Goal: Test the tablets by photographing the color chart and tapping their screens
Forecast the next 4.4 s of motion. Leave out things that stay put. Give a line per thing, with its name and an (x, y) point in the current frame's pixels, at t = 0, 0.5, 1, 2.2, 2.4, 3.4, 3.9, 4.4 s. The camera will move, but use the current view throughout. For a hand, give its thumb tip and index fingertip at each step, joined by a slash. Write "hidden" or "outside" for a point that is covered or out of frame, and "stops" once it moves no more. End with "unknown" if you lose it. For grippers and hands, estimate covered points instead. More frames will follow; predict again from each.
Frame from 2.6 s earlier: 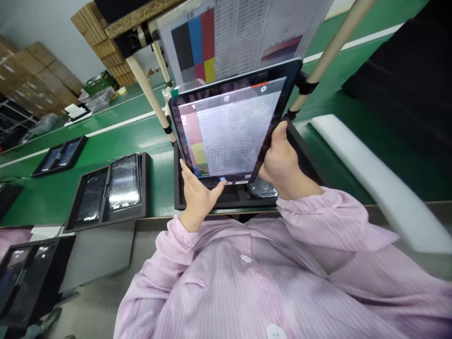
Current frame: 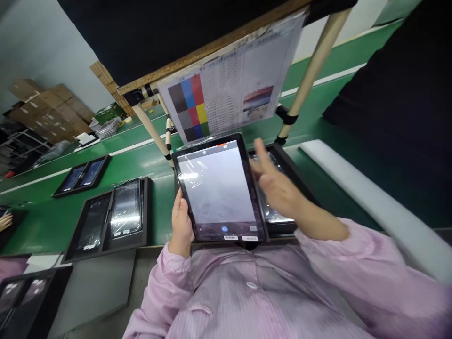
black tablet with protective film: (218, 191) (203, 196) (197, 197) stops
black tablet with protective film: (272, 205) (272, 205) (272, 205) (227, 155) (229, 155) (228, 156) (219, 176) (244, 182)
left hand: (182, 198)/(181, 187) (182, 190)/(183, 186) (195, 198)/(196, 190) (230, 207)/(179, 186) (231, 208)/(179, 186) (236, 210)/(178, 188) (181, 195)/(180, 180) (208, 193)/(200, 178)
right hand: (263, 174)/(263, 141) (284, 189)/(291, 196) (282, 183)/(284, 169) (281, 161)/(241, 168) (280, 161)/(239, 169) (279, 163)/(235, 169) (284, 170)/(247, 146) (312, 149)/(289, 116)

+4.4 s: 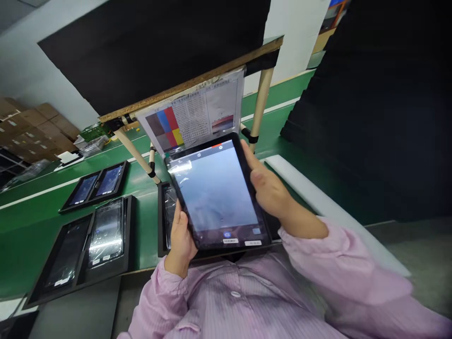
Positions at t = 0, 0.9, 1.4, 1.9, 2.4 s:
black tablet with protective film: (215, 196) (242, 199) (241, 198) (242, 201) (242, 201)
left hand: (183, 208)/(178, 194) (212, 197)/(212, 193) (219, 198)/(214, 189) (205, 209)/(204, 196) (176, 214)/(178, 206)
right hand: (254, 169)/(241, 141) (267, 167)/(253, 162) (261, 172)/(252, 161) (246, 191)/(238, 185) (256, 193)/(248, 190)

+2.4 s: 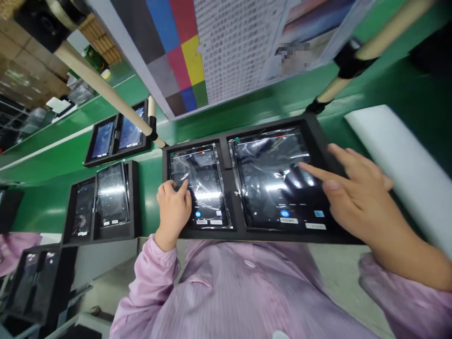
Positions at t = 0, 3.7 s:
left hand: (185, 192)/(187, 180) (227, 263)/(237, 269)
right hand: (325, 182)/(301, 168) (339, 155)/(328, 138)

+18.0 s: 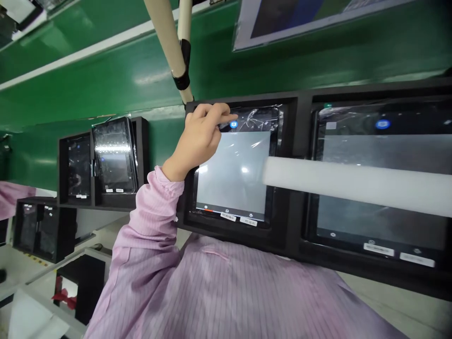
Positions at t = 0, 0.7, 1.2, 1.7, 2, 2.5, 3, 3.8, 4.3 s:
long white foam strip: hidden hidden (426, 179) (385, 178) (367, 174) (382, 181) outside outside outside
left hand: (211, 129)/(234, 113) (205, 125)/(222, 114) (200, 128)/(221, 118) (202, 127)/(222, 120) (201, 127)/(222, 119) (199, 133)/(224, 126) (206, 133)/(227, 123) (219, 129)/(236, 117) (248, 126)/(265, 111)

